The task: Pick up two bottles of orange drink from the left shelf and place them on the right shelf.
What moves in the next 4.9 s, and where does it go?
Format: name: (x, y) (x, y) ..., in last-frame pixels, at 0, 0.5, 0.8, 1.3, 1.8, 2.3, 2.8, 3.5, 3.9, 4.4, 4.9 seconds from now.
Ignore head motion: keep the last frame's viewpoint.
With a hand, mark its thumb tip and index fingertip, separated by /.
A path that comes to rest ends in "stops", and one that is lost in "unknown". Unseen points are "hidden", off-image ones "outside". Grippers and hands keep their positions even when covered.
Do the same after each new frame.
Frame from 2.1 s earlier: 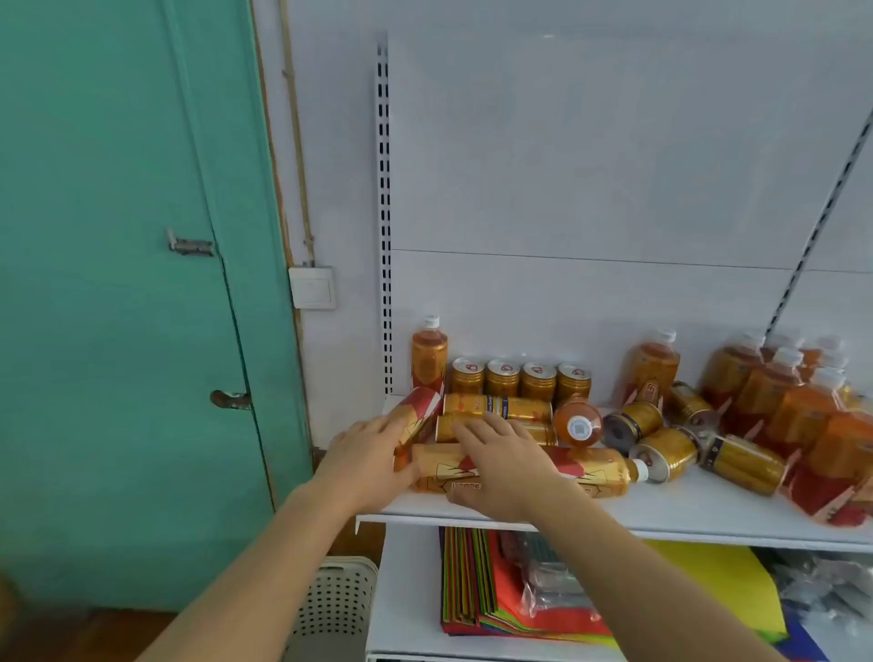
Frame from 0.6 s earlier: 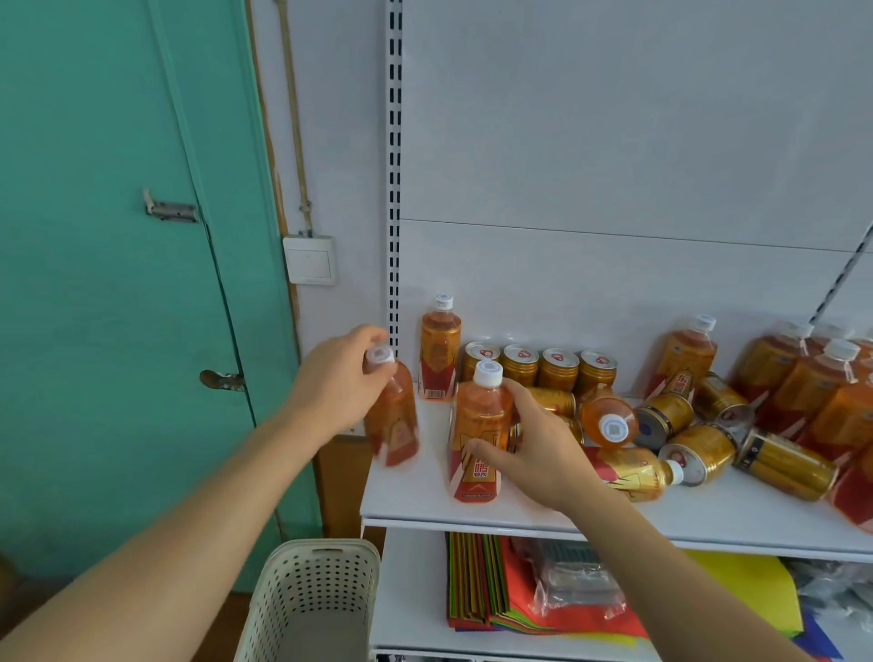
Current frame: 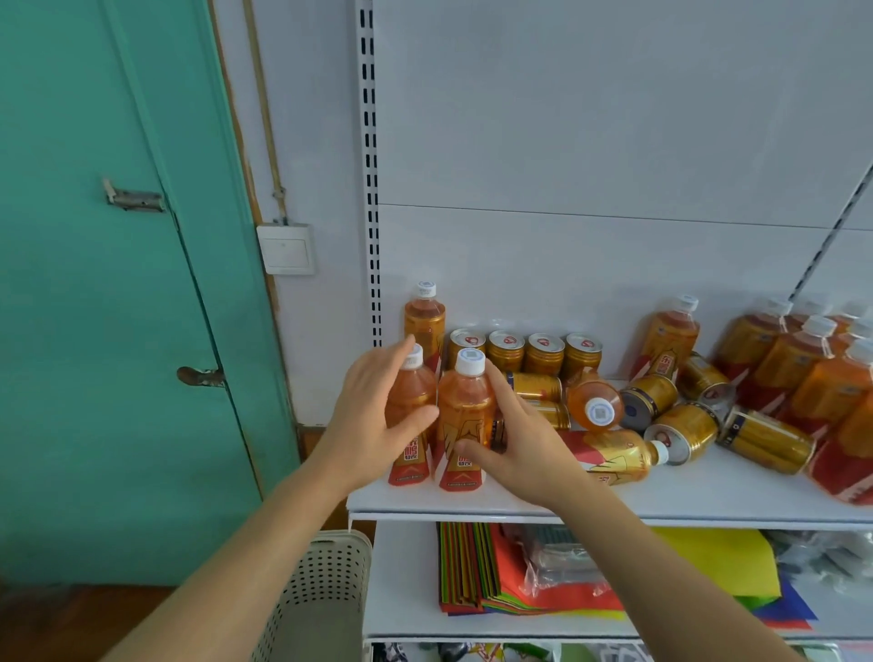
orange drink bottle: (411, 416) (409, 417) (424, 423) (748, 523) outside outside outside outside stops
orange drink bottle: (464, 420) (463, 420) (485, 432) outside outside outside outside outside outside outside hidden
left hand: (434, 406)/(413, 341) (415, 423)/(396, 367) (431, 429)/(413, 362) (807, 553)/(784, 433) outside outside outside outside outside outside outside/(820, 538)
right hand: (456, 445)/(485, 358) (456, 442)/(494, 372) (480, 460)/(519, 376) (864, 613)/outside outside outside outside outside outside outside outside

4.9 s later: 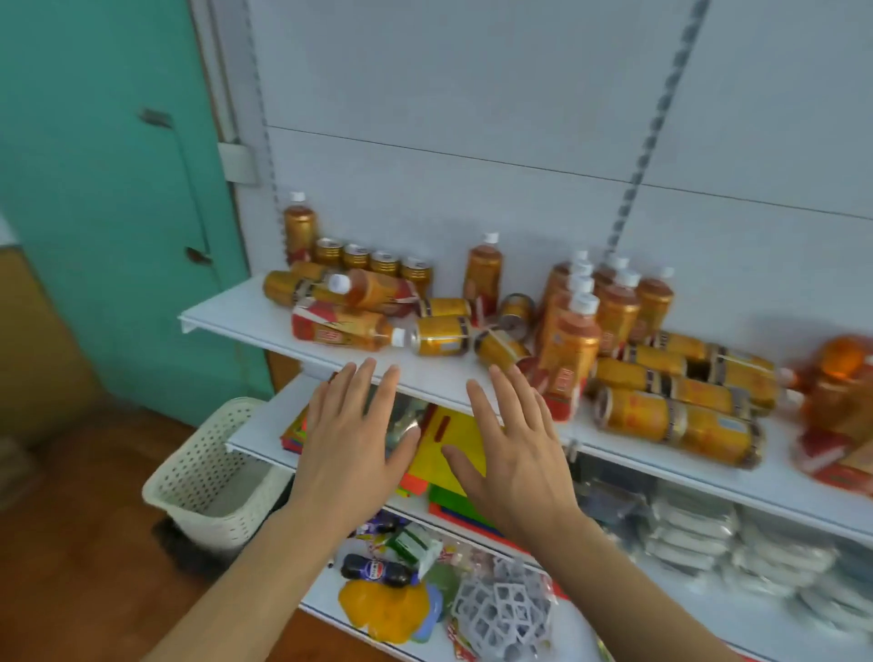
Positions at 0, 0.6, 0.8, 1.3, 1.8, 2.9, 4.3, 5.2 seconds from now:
orange drink bottle: (345, 326) (345, 326) (345, 326) (355, 330) (344, 320) (307, 289) (866, 591) outside
orange drink bottle: (375, 289) (375, 289) (375, 289) (384, 285) (386, 282) (358, 297) outside outside
left hand: (415, 429)/(391, 372) (325, 326)/(315, 292) (340, 327)/(333, 292) (348, 342)/(355, 310) (331, 333)/(348, 299) (310, 315)/(293, 251) outside outside
right hand: (447, 444)/(476, 388) (356, 351)/(386, 315) (362, 321)/(387, 291) (382, 264)/(395, 251) (386, 255)/(398, 236) (346, 317)/(379, 264) outside outside

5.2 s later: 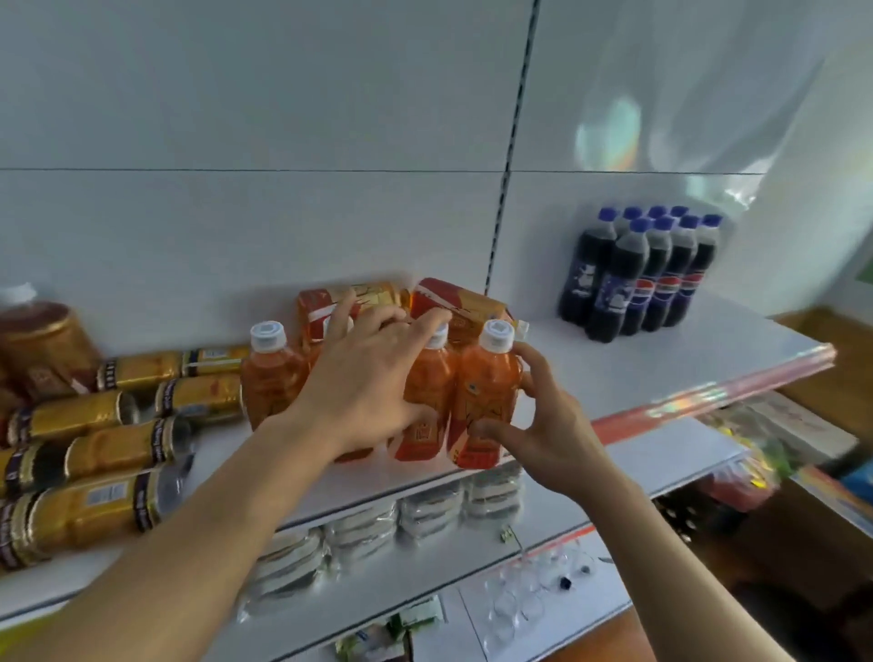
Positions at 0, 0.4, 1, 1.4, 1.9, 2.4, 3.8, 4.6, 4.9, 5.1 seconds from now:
orange drink bottle: (424, 392) (410, 387) (404, 379) stops
orange drink bottle: (484, 394) (458, 378) stops
left hand: (441, 422)/(444, 314) (420, 411)/(407, 313) (420, 378)/(388, 297) (293, 445)/(229, 357) outside unknown
right hand: (475, 430)/(504, 350) (452, 406)/(467, 332) (455, 387)/(482, 316) (337, 458)/(364, 362) outside unknown

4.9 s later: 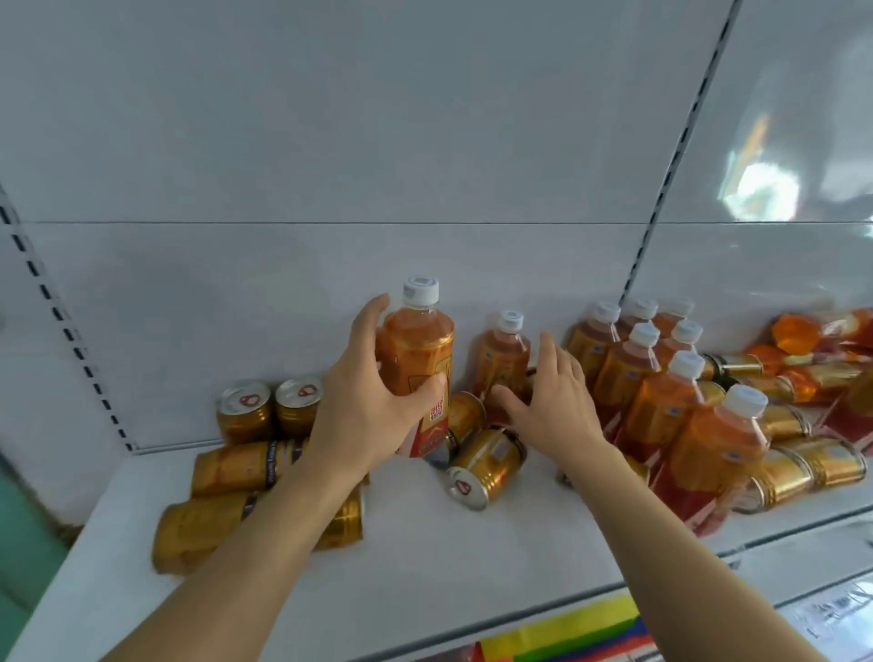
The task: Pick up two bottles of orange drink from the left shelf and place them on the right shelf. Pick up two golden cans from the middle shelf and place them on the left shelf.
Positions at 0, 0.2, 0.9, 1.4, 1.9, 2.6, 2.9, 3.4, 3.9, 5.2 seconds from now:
orange drink bottle: (415, 366) (440, 370) (455, 369) (756, 479) outside outside outside outside stops
orange drink bottle: (499, 362) (499, 365) (530, 352) outside outside outside outside outside outside outside
left hand: (443, 378)/(389, 301) (468, 382)/(412, 325) (472, 367)/(428, 305) (783, 502)/(766, 403) outside outside outside outside outside (800, 501)/(745, 442)
right hand: (495, 387)/(548, 335) (491, 390)/(535, 330) (518, 387)/(561, 293) (852, 551)/outside outside outside outside outside outside (845, 485)/(811, 416)

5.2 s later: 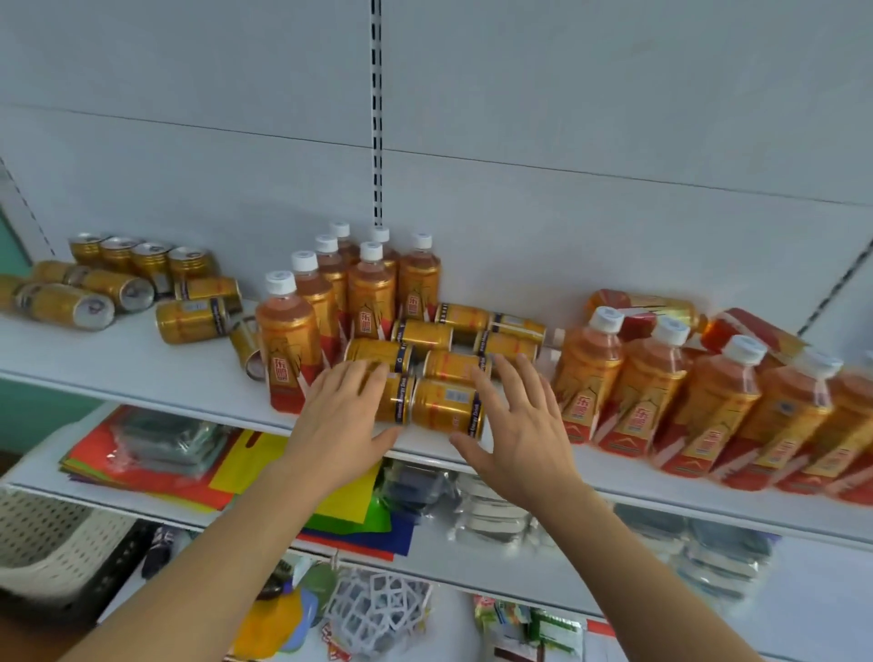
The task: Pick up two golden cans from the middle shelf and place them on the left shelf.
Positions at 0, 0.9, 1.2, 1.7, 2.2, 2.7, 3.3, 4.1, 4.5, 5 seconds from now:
golden can: (382, 396) (381, 393) (386, 397) (302, 406) outside outside outside outside stops
golden can: (447, 407) (460, 413) (460, 413) (366, 405) (51, 385) outside outside outside stops
left hand: (404, 431)/(385, 366) (396, 410)/(396, 330) (406, 415)/(378, 342) (321, 413)/(292, 372) outside outside outside outside outside/(3, 273) (166, 428)/(210, 363)
right hand: (453, 432)/(478, 368) (439, 435)/(490, 377) (440, 435)/(493, 381) (343, 426)/(394, 374) (26, 416)/(106, 350) outside/(4, 295) outside/(3, 292) outside/(13, 281) outside/(79, 318) (204, 437)/(295, 411)

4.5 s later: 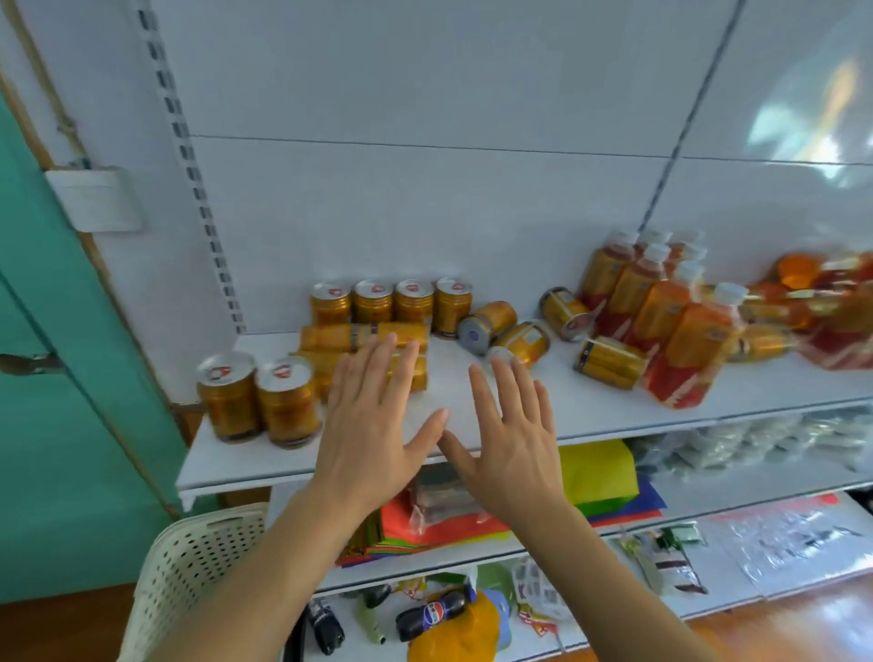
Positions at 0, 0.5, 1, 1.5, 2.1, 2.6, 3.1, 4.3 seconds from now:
golden can: (714, 340) (714, 340) (714, 340) (714, 340) (751, 350) (763, 351) (805, 368) (394, 404)
golden can: (758, 339) (758, 339) (758, 339) (758, 339) (776, 340) (791, 349) (832, 371) (447, 390)
left hand: (441, 410)/(409, 346) (745, 439)/(704, 376) (804, 382)/(779, 327) (722, 369)/(702, 324) (749, 368)/(727, 313) (763, 357)/(724, 312) (800, 383)/(756, 344) (407, 422)/(345, 381)
right hand: (442, 425)/(480, 374) (740, 439)/(766, 397) (808, 392)/(839, 351) (744, 364)/(742, 317) (765, 361)/(767, 334) (772, 376)/(774, 328) (798, 402)/(799, 353) (419, 425)/(432, 361)

